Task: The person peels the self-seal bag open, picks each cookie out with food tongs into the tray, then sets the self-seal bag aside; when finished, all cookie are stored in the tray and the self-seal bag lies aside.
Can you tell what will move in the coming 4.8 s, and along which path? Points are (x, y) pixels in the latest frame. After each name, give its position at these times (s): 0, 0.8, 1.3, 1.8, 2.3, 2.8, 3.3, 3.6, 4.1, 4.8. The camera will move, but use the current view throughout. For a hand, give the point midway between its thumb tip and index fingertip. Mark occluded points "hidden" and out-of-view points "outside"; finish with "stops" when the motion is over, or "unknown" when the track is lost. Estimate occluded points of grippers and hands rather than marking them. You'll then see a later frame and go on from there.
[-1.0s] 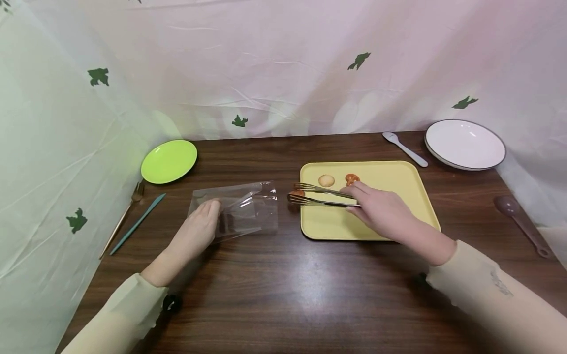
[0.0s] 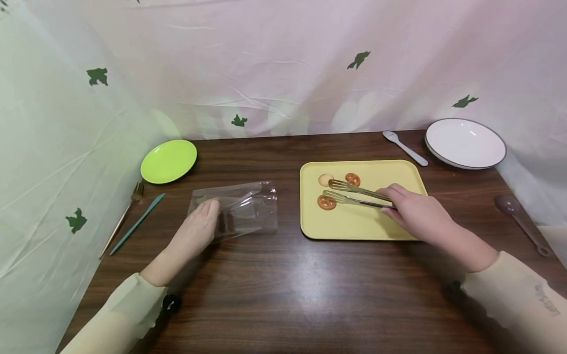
metal food tongs: (366, 198) (303, 206) (275, 205) (251, 204) (244, 203) (241, 202) (260, 202) (259, 204) (263, 203) (300, 205)
round pale cookie: hidden hidden hidden hidden hidden hidden (230, 205) (230, 206) (235, 208) (268, 206)
right hand: (385, 203) (323, 208) (290, 205) (266, 203) (257, 204) (251, 203) (274, 202) (272, 204) (277, 204) (321, 209)

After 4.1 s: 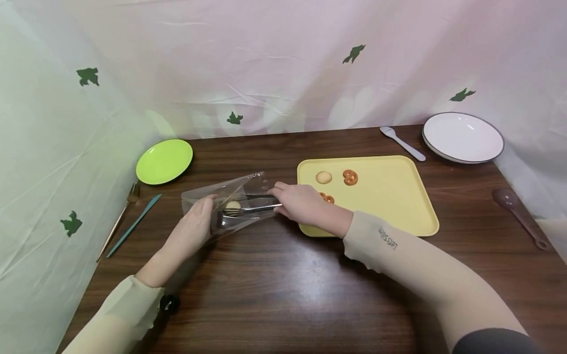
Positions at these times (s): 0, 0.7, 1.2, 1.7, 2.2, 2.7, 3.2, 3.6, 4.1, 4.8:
clear self-seal bag: (227, 206) (233, 208) (235, 207) (235, 208) (234, 209) (235, 210) (237, 211) (237, 212) (237, 212) (232, 211)
metal food tongs: (260, 203) (297, 203) (350, 205) (387, 202) (391, 204) (354, 203) (300, 207) (276, 214) (251, 217) (246, 216)
round pale cookie: (232, 207) (265, 205) (313, 200) (348, 197) (354, 198) stops
left hand: (211, 212) (218, 212) (219, 210) (218, 211) (218, 210) (218, 211) (222, 215) stops
right hand: (274, 203) (318, 207) (371, 211) (409, 211) (414, 211) (375, 208) (320, 211) (293, 213) (263, 218) (254, 217)

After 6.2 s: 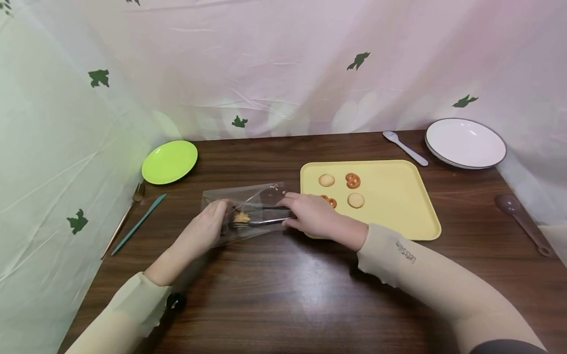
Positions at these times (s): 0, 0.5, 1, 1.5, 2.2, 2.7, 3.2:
metal food tongs: (268, 214) (289, 210) (344, 197) (405, 198) (410, 200) (411, 199) (431, 195)
flower-shaped golden cookie: (241, 217) (260, 212) (311, 193) (369, 191) (376, 193) stops
right hand: (283, 217) (306, 213) (365, 204) (428, 206) (435, 211) (436, 210) (455, 208)

